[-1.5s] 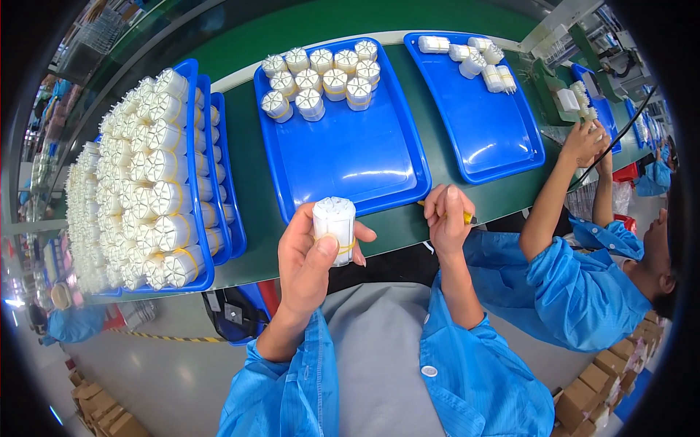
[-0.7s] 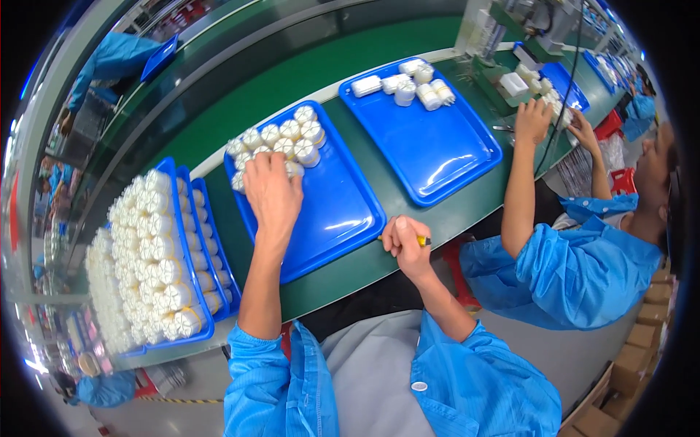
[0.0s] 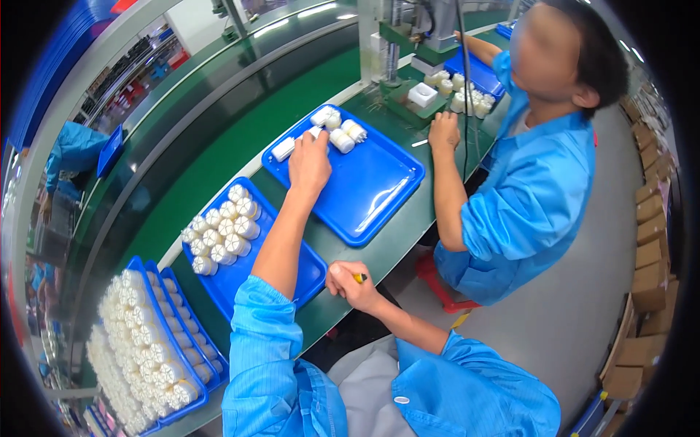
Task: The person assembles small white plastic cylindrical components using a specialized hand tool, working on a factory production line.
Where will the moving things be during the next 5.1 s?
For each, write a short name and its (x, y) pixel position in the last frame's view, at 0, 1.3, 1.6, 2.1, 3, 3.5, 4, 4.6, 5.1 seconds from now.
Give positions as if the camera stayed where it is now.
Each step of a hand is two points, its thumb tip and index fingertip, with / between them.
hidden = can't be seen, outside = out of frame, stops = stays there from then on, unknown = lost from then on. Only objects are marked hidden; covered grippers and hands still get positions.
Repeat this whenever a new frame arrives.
yellow-handled screwdriver: (350, 277) (372, 274) (339, 305) (332, 309) (321, 314) (334, 296) (329, 308) (329, 311) (335, 311)
banded white plastic cylinder bundle: (314, 135) (276, 299) (294, 318) (297, 326) (296, 323) (285, 324) (285, 329) (288, 329) (284, 336)
left hand: (328, 161)/(327, 133) (282, 303)/(289, 271) (311, 326)/(313, 300) (314, 336)/(315, 310) (315, 335)/(312, 314) (285, 325)/(294, 297) (274, 331)/(290, 299) (271, 329)/(289, 297) (274, 345)/(290, 303)
right hand: (335, 264)/(338, 289) (368, 251)/(366, 279) (354, 280)/(351, 312) unknown

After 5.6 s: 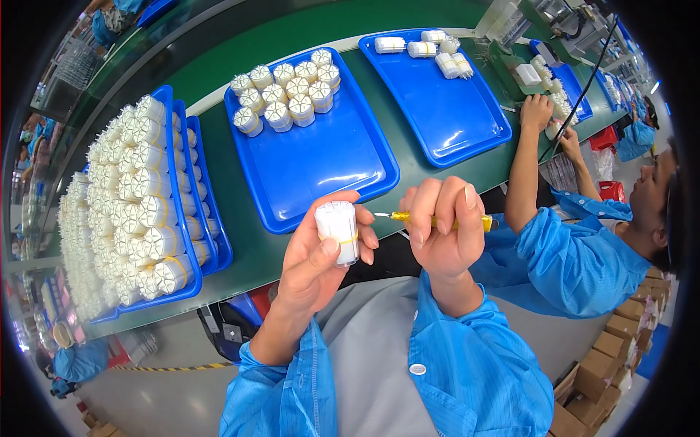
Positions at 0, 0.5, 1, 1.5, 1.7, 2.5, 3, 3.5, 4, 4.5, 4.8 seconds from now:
yellow-handled screwdriver: (436, 220) (439, 222) (437, 223) (438, 223) (436, 226) (426, 234) (422, 227) (426, 214) (435, 213) stops
banded white plastic cylinder bundle: (338, 233) (342, 240) (342, 242) (346, 243) (348, 242) (348, 254) (350, 253) (344, 242) (335, 235) (337, 242) (338, 244)
left hand: (330, 234)/(353, 191) (337, 242)/(361, 200) (335, 242)/(364, 205) (338, 244)/(362, 206) (343, 249)/(360, 207) (370, 272)/(367, 232) (365, 264)/(365, 234) (366, 256)/(360, 224) (348, 237)/(351, 205) (334, 242)/(359, 214) (331, 242)/(361, 216)
right hand: (473, 189)/(442, 227) (476, 192)/(446, 230) (474, 192)/(447, 231) (475, 193)/(444, 231) (472, 195)/(441, 234) (441, 197)/(426, 245) (401, 194)/(404, 249) (427, 174)/(419, 222) (459, 173)/(444, 215) stops

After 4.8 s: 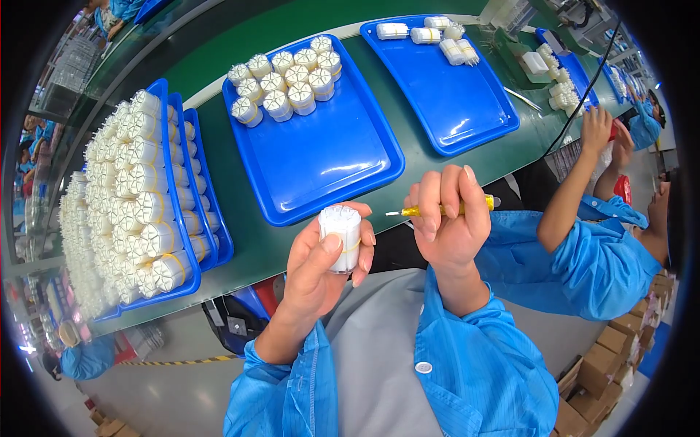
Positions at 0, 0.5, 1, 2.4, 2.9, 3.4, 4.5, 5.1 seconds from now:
yellow-handled screwdriver: (444, 209) (446, 215) (439, 217) (378, 236) (372, 232) (413, 217) stops
banded white plastic cylinder bundle: (339, 238) (347, 247) (350, 251) (256, 135) (255, 127) stops
left hand: (332, 236)/(364, 208) (327, 233)/(367, 208) (323, 237)/(373, 220) (268, 137)/(245, 123) (270, 139)/(239, 117) (310, 150)/(313, 111) (356, 122)/(352, 81) (386, 35)/(386, 24)
right hand: (471, 167)/(454, 211) (478, 172)/(458, 219) (468, 175)/(447, 222) (362, 214)/(362, 246) (350, 221)/(357, 245) (397, 197)/(394, 224) (403, 199)/(402, 220) (399, 202)/(399, 220)

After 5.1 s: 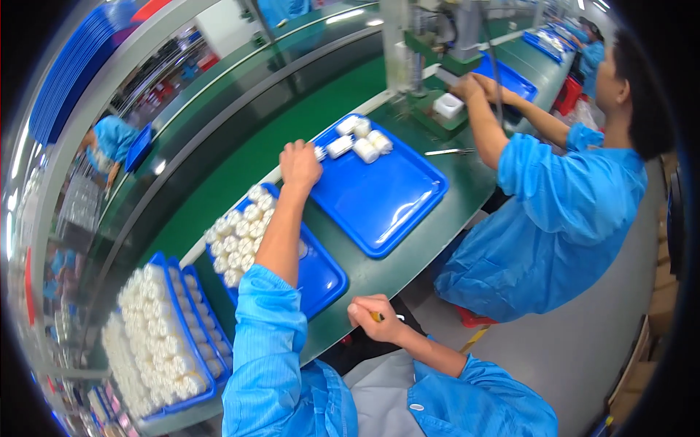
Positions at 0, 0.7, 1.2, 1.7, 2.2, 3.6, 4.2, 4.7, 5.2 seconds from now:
yellow-handled screwdriver: (370, 314) (371, 310) (374, 304) (347, 344) (333, 344) (347, 339) (343, 351) (340, 357) (338, 360)
banded white plastic cylinder bundle: (314, 155) (315, 220) (290, 305) (300, 339) (306, 342) (287, 351) (279, 361) (291, 381) (298, 385)
left hand: (310, 161)/(307, 150) (306, 224)/(316, 203) (284, 312)/(290, 286) (312, 347)/(295, 317) (318, 349)/(300, 321) (275, 363)/(292, 325) (274, 379)/(287, 341) (307, 376)/(287, 364) (308, 365)/(287, 373)
right hand: (349, 308)/(359, 320) (351, 299)/(358, 315) (364, 287)/(368, 311) (360, 327)/(356, 348) (327, 327)/(338, 347) (358, 314)/(356, 343) (354, 330)/(353, 355) (346, 339)/(350, 362) (348, 345)/(349, 366)

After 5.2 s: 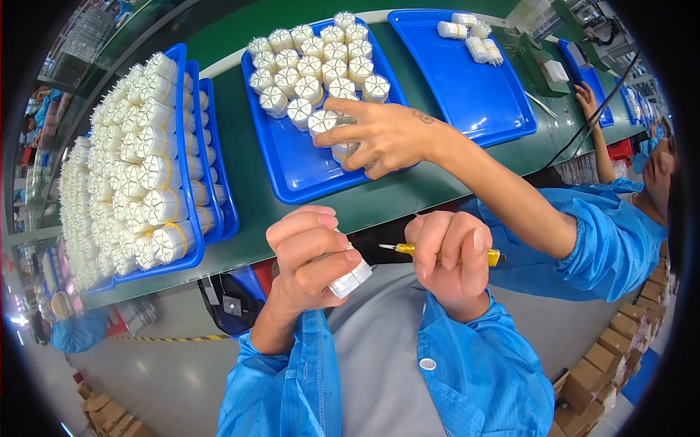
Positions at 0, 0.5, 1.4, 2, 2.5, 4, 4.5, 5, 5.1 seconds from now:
yellow-handled screwdriver: (443, 252) (453, 254) (439, 247) (432, 230) (452, 237) (444, 247) stops
banded white plastic cylinder bundle: (346, 273) (352, 227) (359, 237) (362, 231) (349, 228) (332, 244) (329, 244) stops
left hand: (364, 246)/(352, 253) (369, 240)/(352, 198) (360, 243)/(368, 207) (363, 238)/(362, 204) (357, 234)/(360, 212) (294, 231)/(353, 206) (292, 225)/(354, 212) stops
right hand: (480, 235)/(447, 265) (497, 237)/(456, 266) (470, 226)/(438, 258) (444, 197)/(425, 234) (489, 212)/(459, 245) (474, 221)/(448, 255) unknown

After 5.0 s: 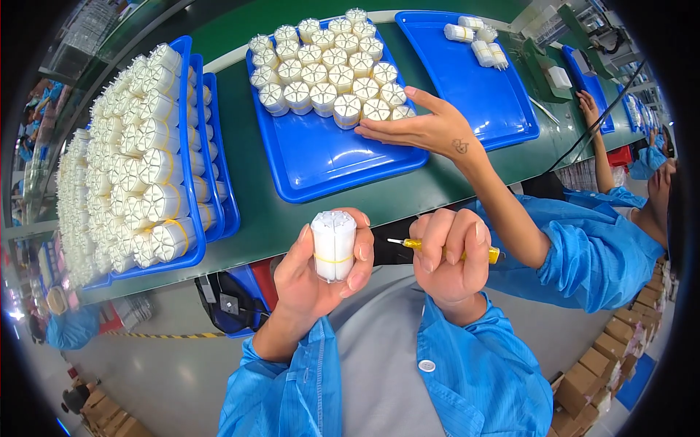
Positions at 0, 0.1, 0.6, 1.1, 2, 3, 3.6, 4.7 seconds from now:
yellow-handled screwdriver: (445, 248) (446, 248) (449, 248) (452, 248) (435, 247) (414, 249) (423, 242) (422, 210)
banded white plastic cylinder bundle: (334, 246) (333, 248) (330, 251) (337, 252) (350, 252) (347, 248) (349, 250) (284, 127)
left hand: (298, 221)/(362, 212) (296, 222)/(361, 213) (293, 225)/(355, 220) (301, 228)/(363, 226) (318, 230)/(362, 232) (329, 232)/(352, 230) (325, 230)/(358, 231) (295, 132)/(275, 112)

